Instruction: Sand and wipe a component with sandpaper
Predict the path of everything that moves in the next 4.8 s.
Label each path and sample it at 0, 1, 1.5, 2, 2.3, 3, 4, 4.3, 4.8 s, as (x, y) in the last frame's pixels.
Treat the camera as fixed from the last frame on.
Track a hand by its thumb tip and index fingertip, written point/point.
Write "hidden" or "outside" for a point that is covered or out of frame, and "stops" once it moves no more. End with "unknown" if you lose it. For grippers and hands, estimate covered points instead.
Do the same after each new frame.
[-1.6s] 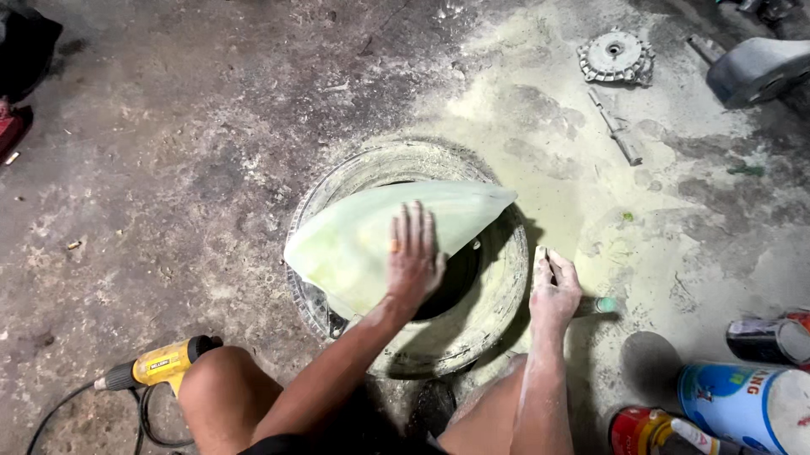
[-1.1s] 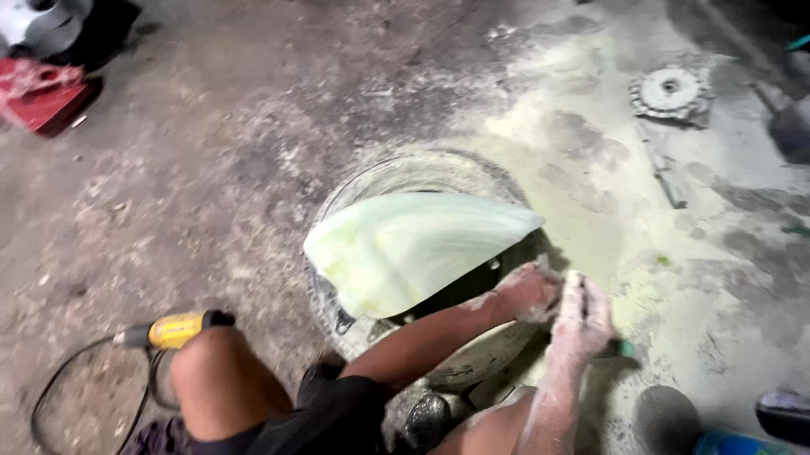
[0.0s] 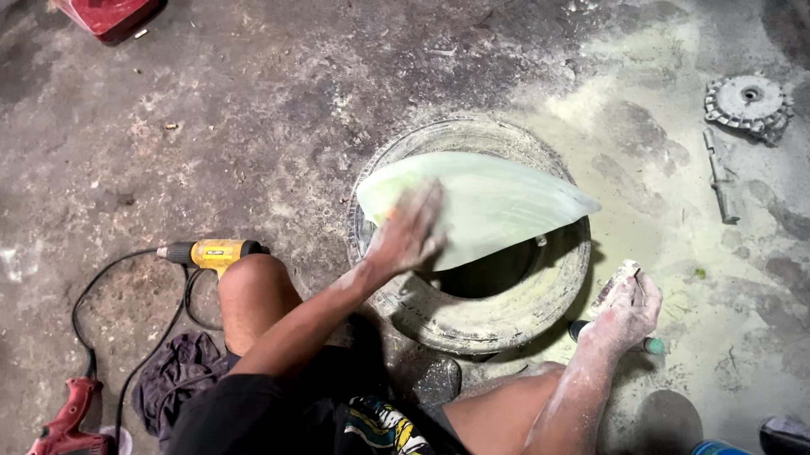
pale green motorcycle body panel: (466, 206) (462, 201) (450, 203) stops
small dusty sandpaper block: (618, 282) (468, 228) (469, 236) (474, 233) (466, 237) (462, 228) (448, 197) (454, 194) (490, 176)
left hand: (457, 239)/(453, 206) (411, 180)/(396, 161) (408, 169)/(400, 162) (405, 163)/(399, 161) (403, 162)/(399, 161) (399, 158)/(396, 160) stops
right hand: (627, 277)/(641, 273) (456, 241)/(460, 228) (463, 241)/(462, 240) (467, 239)/(464, 236) (459, 243)/(457, 240) (456, 237)/(454, 235) (443, 199)/(439, 191) (448, 198)/(449, 192) (479, 188)/(477, 190)

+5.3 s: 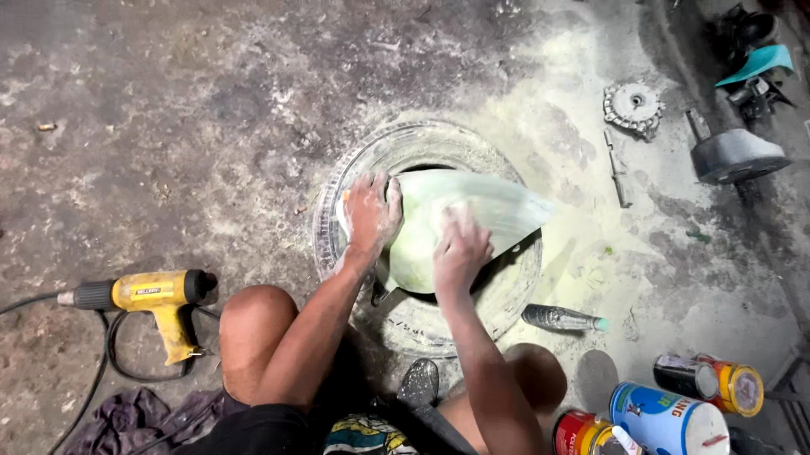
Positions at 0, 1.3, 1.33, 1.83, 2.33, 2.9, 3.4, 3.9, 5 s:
small dusty sandpaper block: (456, 215) (453, 212) (457, 214) (470, 216) (584, 253) (586, 275) (588, 278) (515, 254) (449, 206)
left hand: (395, 181)/(388, 178) (393, 184)/(387, 182) (392, 186)/(386, 183) (394, 185)/(389, 188) (467, 243)/(464, 202) (522, 288)/(498, 265) (483, 268)/(469, 239) (396, 183)/(367, 156) (420, 234)/(389, 178)
right hand: (458, 221)/(455, 214) (444, 217)/(440, 202) (451, 215)/(445, 201) (465, 214)/(467, 214) (572, 245)/(575, 239) (581, 269)/(593, 264) (588, 270)/(599, 266) (503, 261)/(508, 251) (443, 216)/(438, 206)

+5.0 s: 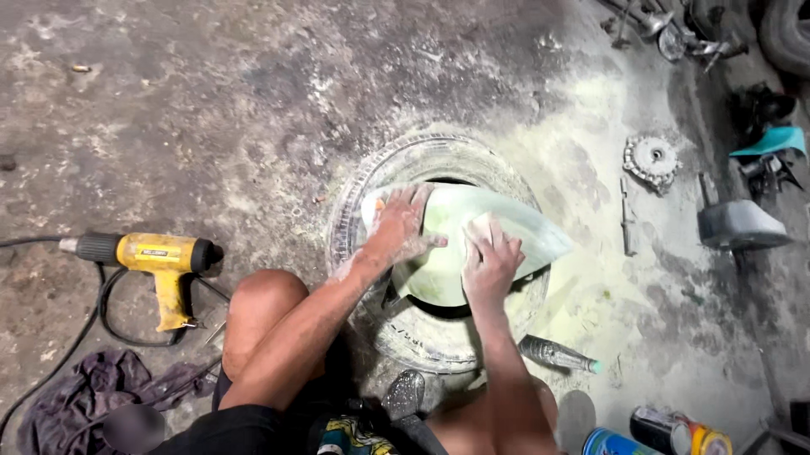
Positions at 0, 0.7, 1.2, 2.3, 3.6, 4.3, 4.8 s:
right hand: (473, 237)/(470, 226) (471, 234)/(467, 230) (465, 238)/(465, 231) (467, 238)/(469, 223) (464, 229)/(465, 219) (464, 233)/(462, 222) (470, 248)/(465, 246)

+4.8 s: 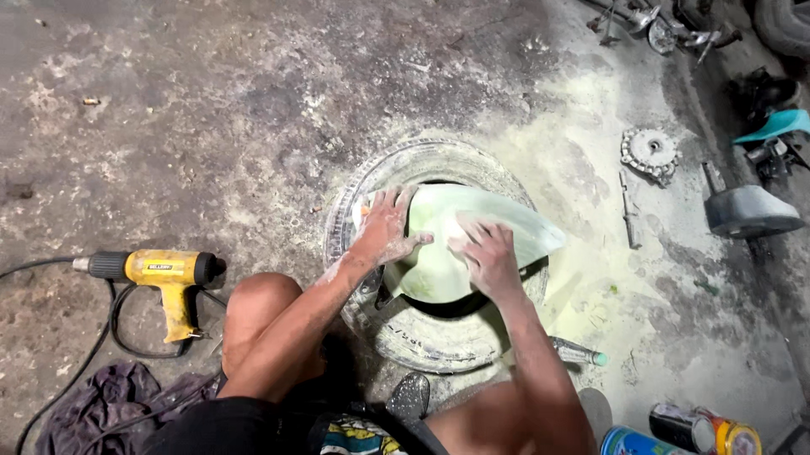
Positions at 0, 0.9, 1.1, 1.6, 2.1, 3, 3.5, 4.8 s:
small dusty sandpaper block: (468, 233) (558, 310) (567, 309) (595, 330) (604, 337) (574, 322) (455, 278) (432, 239)
left hand: (430, 246)/(414, 192) (463, 253)/(462, 210) (506, 307)/(524, 285) (512, 269)/(511, 224) (543, 256)/(560, 262) (471, 394)/(473, 369) (416, 236)/(413, 192) (406, 223)/(406, 189)
right hand: (456, 247)/(451, 245) (547, 318)/(553, 309) (557, 318)/(563, 311) (589, 333)/(600, 328) (607, 335)/(619, 331) (575, 319)/(592, 314) (442, 293)/(443, 280) (424, 252)/(417, 242)

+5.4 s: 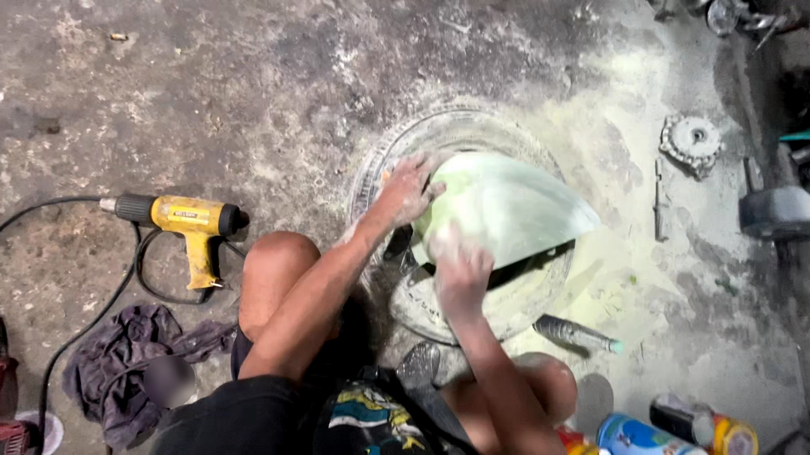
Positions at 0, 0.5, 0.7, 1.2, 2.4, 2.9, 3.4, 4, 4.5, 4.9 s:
small dusty sandpaper block: (449, 240) (461, 204) (448, 219) (490, 189) (445, 236) (476, 204) (436, 240) (471, 216) (442, 246) (584, 246)
left hand: (447, 188)/(450, 156) (438, 178)/(447, 154) (431, 170)/(446, 152) (430, 169)/(445, 155) (434, 169)/(449, 154) (434, 170)/(448, 157) (431, 170)/(445, 156) (427, 170)/(443, 156) (436, 173)/(445, 159) (459, 213)/(455, 182)
right hand: (444, 251)/(438, 247) (441, 214)/(444, 208) (436, 226)/(441, 223) (466, 197)/(480, 185) (439, 241)/(433, 228) (458, 226)/(449, 204) (432, 253)/(426, 241) (455, 225)/(456, 212) (440, 254)/(438, 251) (567, 240)/(578, 238)

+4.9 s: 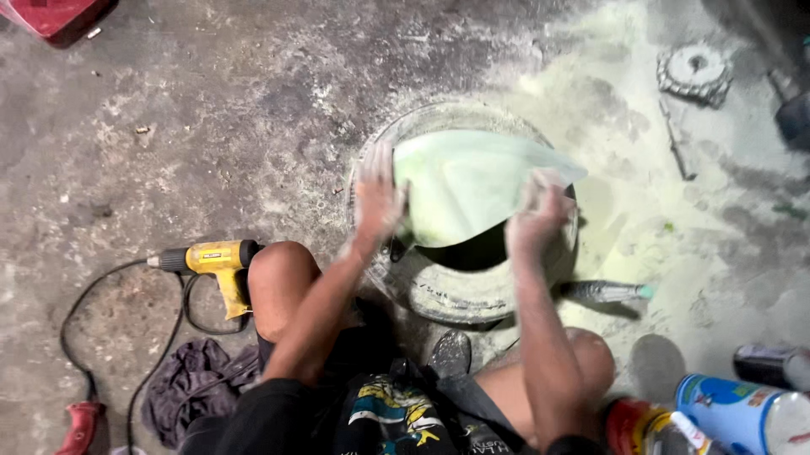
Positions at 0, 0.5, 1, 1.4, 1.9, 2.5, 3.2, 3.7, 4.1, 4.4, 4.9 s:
pale green motorcycle body panel: (468, 182) (471, 183) (471, 183) (473, 183) (464, 183) (461, 177) (472, 197) (477, 202) (493, 198) stops
small dusty sandpaper block: (542, 185) (632, 263) (612, 261) (580, 279) (452, 292) (440, 266) (572, 249) (595, 283) (508, 290) (515, 275) (514, 275)
left hand: (416, 186)/(407, 159) (449, 220)/(460, 205) (484, 244)/(460, 217) (401, 157)/(402, 148) (409, 149)/(417, 146) (483, 118)/(470, 115) (462, 200)/(448, 186) (457, 211)/(446, 193) (491, 205)/(501, 184) (481, 199)/(498, 181) (473, 199)/(494, 182)
right hand: (525, 184)/(533, 179) (624, 254)/(640, 248) (616, 258)/(632, 256) (589, 264)/(593, 258) (458, 285)/(468, 254) (452, 266)/(475, 241) (569, 228)/(555, 200) (598, 272)/(610, 254) (496, 291)/(503, 283) (495, 267)/(514, 260) (501, 262)/(518, 250)

